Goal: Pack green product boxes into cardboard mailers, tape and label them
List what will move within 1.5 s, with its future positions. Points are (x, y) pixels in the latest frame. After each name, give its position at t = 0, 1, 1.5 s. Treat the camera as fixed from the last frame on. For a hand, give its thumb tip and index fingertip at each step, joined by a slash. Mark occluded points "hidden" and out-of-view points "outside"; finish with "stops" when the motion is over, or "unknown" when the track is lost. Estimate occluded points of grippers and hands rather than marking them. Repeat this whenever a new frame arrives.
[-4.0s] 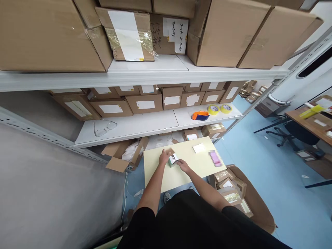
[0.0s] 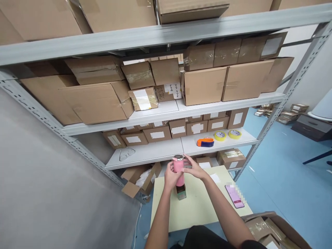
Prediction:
pink tumbler: (179, 170) (197, 167) (195, 167)
right hand: (181, 171)/(182, 156) (200, 179)/(203, 157) (198, 182)/(201, 159)

